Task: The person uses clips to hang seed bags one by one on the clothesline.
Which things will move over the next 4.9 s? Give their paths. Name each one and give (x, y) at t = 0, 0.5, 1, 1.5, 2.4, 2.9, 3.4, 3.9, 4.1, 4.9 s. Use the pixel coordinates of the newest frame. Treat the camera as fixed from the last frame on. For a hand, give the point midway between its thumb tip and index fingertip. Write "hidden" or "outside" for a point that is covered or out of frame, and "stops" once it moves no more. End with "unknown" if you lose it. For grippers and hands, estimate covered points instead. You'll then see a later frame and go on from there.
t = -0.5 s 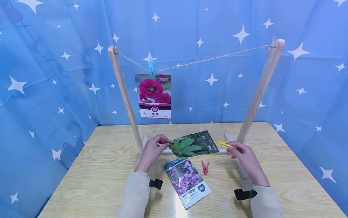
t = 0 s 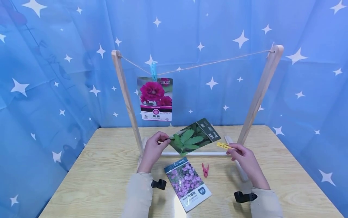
green leaf seed packet: (194, 137) (196, 132) (195, 122) (194, 115) (192, 107) (189, 105) (191, 105) (189, 105) stops
yellow clothespin: (224, 146) (227, 141) (230, 133) (230, 124) (224, 102) (218, 88) (215, 70) (209, 58) (206, 59) (199, 64)
left hand: (174, 139) (176, 136) (176, 133) (177, 130) (177, 127) (176, 125) stops
right hand: (233, 148) (237, 143) (240, 135) (241, 127) (236, 105) (229, 89) (228, 68) (221, 55) (218, 54) (208, 58)

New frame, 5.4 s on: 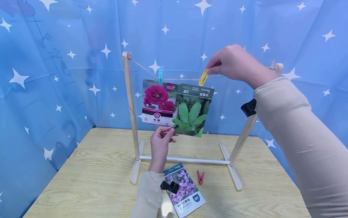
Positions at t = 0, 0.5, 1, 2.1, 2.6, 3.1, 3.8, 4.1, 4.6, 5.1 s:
yellow clothespin: (204, 77) (203, 80) (201, 83) (199, 83) (199, 82) stops
left hand: (177, 128) (178, 128) (179, 129) (178, 127) (176, 127) (180, 132) (195, 144) (195, 149) (193, 155) (186, 159)
right hand: (212, 73) (210, 76) (208, 79) (205, 79) (206, 78) (210, 81) (222, 107) (223, 117) (220, 131) (217, 147)

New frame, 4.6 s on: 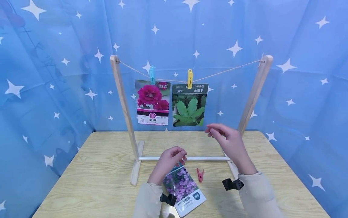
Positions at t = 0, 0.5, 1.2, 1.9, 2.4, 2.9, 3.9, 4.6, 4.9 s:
left hand: (190, 153) (184, 158) (176, 157) (178, 162) (177, 162) (177, 164) (182, 167) (182, 171) (182, 171)
right hand: (213, 129) (212, 145) (212, 155) (212, 159) (212, 161) (209, 164) (207, 168) stops

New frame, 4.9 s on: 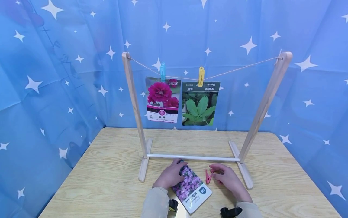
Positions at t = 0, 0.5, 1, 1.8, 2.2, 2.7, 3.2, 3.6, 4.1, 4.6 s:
purple flower seed packet: (189, 187) (188, 189) (188, 192) (189, 195) (191, 195) (193, 194) (195, 190) (194, 182) (197, 172) (201, 164)
red clothespin: (209, 177) (208, 177) (207, 173) (209, 170) (208, 172) (208, 173) (210, 170) (213, 166) (219, 163) (226, 157)
left hand: (189, 170) (190, 172) (189, 172) (188, 171) (185, 172) (187, 174) (183, 172) (183, 166) (182, 162) (183, 160)
right hand: (216, 171) (216, 174) (214, 176) (216, 173) (216, 173) (215, 175) (217, 170) (221, 167) (224, 164) (233, 158)

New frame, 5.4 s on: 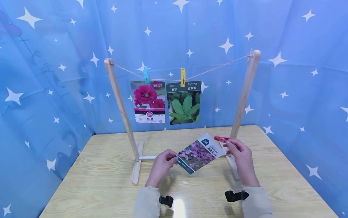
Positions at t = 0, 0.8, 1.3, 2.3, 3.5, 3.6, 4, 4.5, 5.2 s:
purple flower seed packet: (200, 153) (201, 147) (202, 141) (213, 122) (220, 102) stops
red clothespin: (221, 140) (226, 134) (230, 123) (235, 100) (235, 64) (235, 63) (230, 60) (228, 61) (226, 68)
left hand: (181, 158) (185, 155) (187, 153) (198, 138) (210, 121) (210, 121) (211, 121) stops
right hand: (231, 142) (236, 135) (241, 125) (245, 102) (247, 63) (245, 61) (240, 55) (238, 55) (233, 62)

